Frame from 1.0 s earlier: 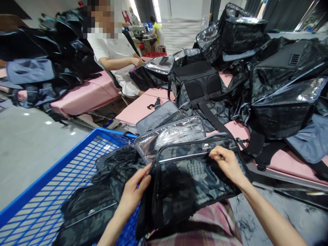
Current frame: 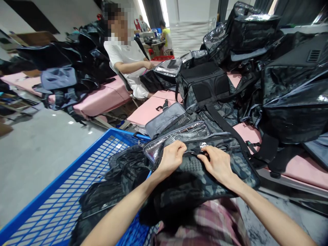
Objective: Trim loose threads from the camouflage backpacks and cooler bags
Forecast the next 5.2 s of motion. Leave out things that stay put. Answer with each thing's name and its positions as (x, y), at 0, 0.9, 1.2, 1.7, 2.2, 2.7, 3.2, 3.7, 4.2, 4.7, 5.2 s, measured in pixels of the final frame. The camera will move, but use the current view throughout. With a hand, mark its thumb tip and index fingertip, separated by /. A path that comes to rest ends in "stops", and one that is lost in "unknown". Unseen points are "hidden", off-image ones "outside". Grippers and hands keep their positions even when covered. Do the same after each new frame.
camouflage cooler bag with foil lining: (197, 175) (197, 172) (198, 175) (199, 176) (200, 177) (198, 181) (198, 187) (200, 189) (196, 194) (196, 197) (199, 193)
black thread snips: (202, 153) (229, 146) (231, 151) (216, 160) (213, 167) (205, 175) (215, 195) (212, 193) (200, 163) (208, 182) (237, 162)
left hand: (184, 147)/(185, 152) (211, 173)/(211, 157) (207, 172)/(199, 163) (201, 173)/(204, 160) (197, 190)/(203, 182) (198, 206)/(204, 198) (189, 185)/(187, 197) (196, 183)/(193, 197) (207, 211)/(198, 233) (201, 212)/(198, 227) (208, 188)/(209, 184)
right hand: (200, 155)/(202, 151) (221, 146)/(222, 145) (224, 148)/(222, 150) (223, 160)/(215, 154) (223, 166)/(211, 158) (211, 174)/(200, 166) (215, 193)/(203, 193) (217, 188)/(203, 186) (201, 164)/(198, 163) (204, 183)/(208, 188) (223, 174)/(224, 171)

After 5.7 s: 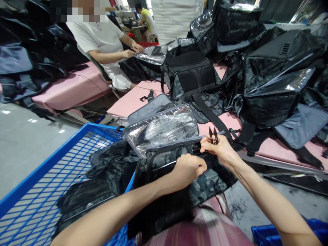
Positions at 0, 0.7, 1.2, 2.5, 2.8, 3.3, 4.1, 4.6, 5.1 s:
camouflage cooler bag with foil lining: (182, 176) (183, 176) (183, 177) (186, 168) (184, 165) (181, 163) (183, 163) (184, 160) (181, 159)
black thread snips: (213, 137) (206, 167) (216, 165) (213, 162) (204, 150) (190, 139) (192, 138) (193, 140) (182, 140)
left hand: (201, 167)/(200, 173) (195, 163)/(197, 167) (194, 162)/(196, 167) (186, 133)/(186, 138) (185, 128)/(185, 132) (168, 156)/(173, 154) (177, 150)/(180, 154) (175, 143)/(177, 148) (170, 140)/(170, 145)
right hand: (201, 143)/(202, 143) (208, 164)/(209, 165) (211, 166)/(212, 169) (207, 163)/(207, 164) (200, 151)/(196, 144) (187, 140)/(188, 143) (188, 140)/(188, 141) (192, 142)/(193, 136) (182, 140)/(183, 139)

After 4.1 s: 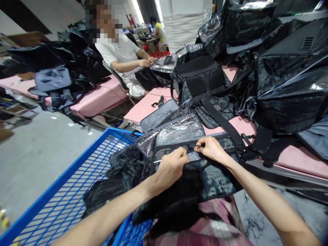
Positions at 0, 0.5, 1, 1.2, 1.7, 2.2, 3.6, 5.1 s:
camouflage cooler bag with foil lining: (190, 172) (190, 169) (187, 167) (186, 167) (184, 166) (187, 180) (192, 180) (191, 184)
black thread snips: (199, 146) (200, 148) (188, 147) (187, 147) (195, 150) (233, 174) (258, 164) (220, 158)
left hand: (183, 158)/(186, 162) (181, 151)/(183, 156) (176, 147)/(176, 153) (176, 147)/(177, 153) (157, 146)/(162, 138) (176, 188)/(179, 193) (231, 193)/(232, 177) (172, 140)/(175, 144)
right hand: (194, 148)/(195, 148) (199, 150)/(200, 143) (188, 147)/(189, 146) (186, 147)/(187, 147) (192, 155)/(192, 147) (232, 172)/(225, 172) (248, 162)/(251, 161) (219, 158)/(212, 154)

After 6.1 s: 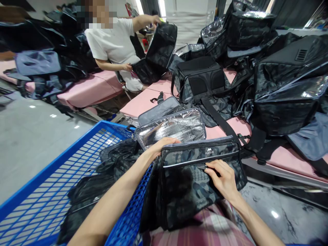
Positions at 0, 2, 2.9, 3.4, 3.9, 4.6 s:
camouflage cooler bag with foil lining: (195, 178) (215, 149) (214, 157) stops
black thread snips: (209, 170) (217, 207) (213, 184) (208, 184) (210, 175) (215, 180)
left hand: (178, 140)/(181, 146) (189, 128)/(186, 129) unknown
right hand: (206, 168)/(205, 167) (224, 209)/(216, 211) (214, 185)/(214, 183) (205, 184)/(204, 184) (205, 179)/(206, 176) (211, 182)/(212, 177)

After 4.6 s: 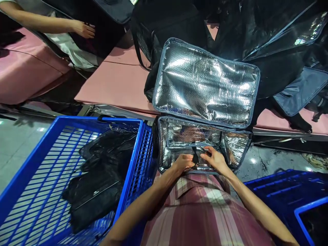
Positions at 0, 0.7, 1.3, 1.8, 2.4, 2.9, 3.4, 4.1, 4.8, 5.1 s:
black thread snips: (206, 152) (201, 157) (203, 158) (203, 158) (201, 160) (202, 159) (223, 141) (218, 120) stops
left hand: (198, 165)/(198, 163) (197, 163)/(197, 160) (197, 163)/(196, 160) (195, 163)/(195, 159) (195, 163)/(196, 161) (197, 164)/(196, 160) (194, 138)/(197, 134) (192, 117)/(192, 120) (203, 125)/(206, 124) (203, 122)/(205, 124)
right hand: (202, 155)/(203, 151) (202, 159)/(202, 156) (204, 157)/(202, 157) (203, 160)/(202, 157) (202, 160)/(200, 158) (204, 160)/(205, 159) (218, 145)/(216, 139) (216, 126)/(221, 127) stops

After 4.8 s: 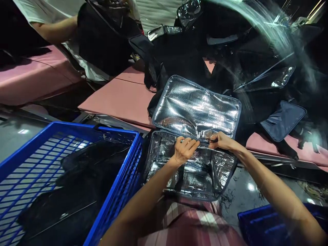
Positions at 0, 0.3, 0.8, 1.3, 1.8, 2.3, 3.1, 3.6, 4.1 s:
camouflage cooler bag with foil lining: (194, 149) (193, 147) (193, 147) (193, 149) (192, 149) (193, 150) (192, 148) (183, 146) (195, 150)
black thread snips: (211, 140) (211, 140) (203, 142) hidden hidden hidden (203, 139) (223, 203) (241, 198)
left hand: (196, 144)/(199, 144) (196, 141)/(198, 143) (193, 143)/(196, 145) (183, 147)/(185, 150) (186, 149)/(187, 150) (189, 144)/(189, 145) (187, 147)/(187, 150) unknown
right hand: (209, 147)/(213, 148) (207, 147)/(213, 148) (208, 143)/(208, 141) (204, 141)/(200, 140) (200, 138)/(198, 139) (204, 142)/(200, 140) (210, 141)/(209, 138) (216, 204)/(219, 207) (226, 194)/(227, 193)

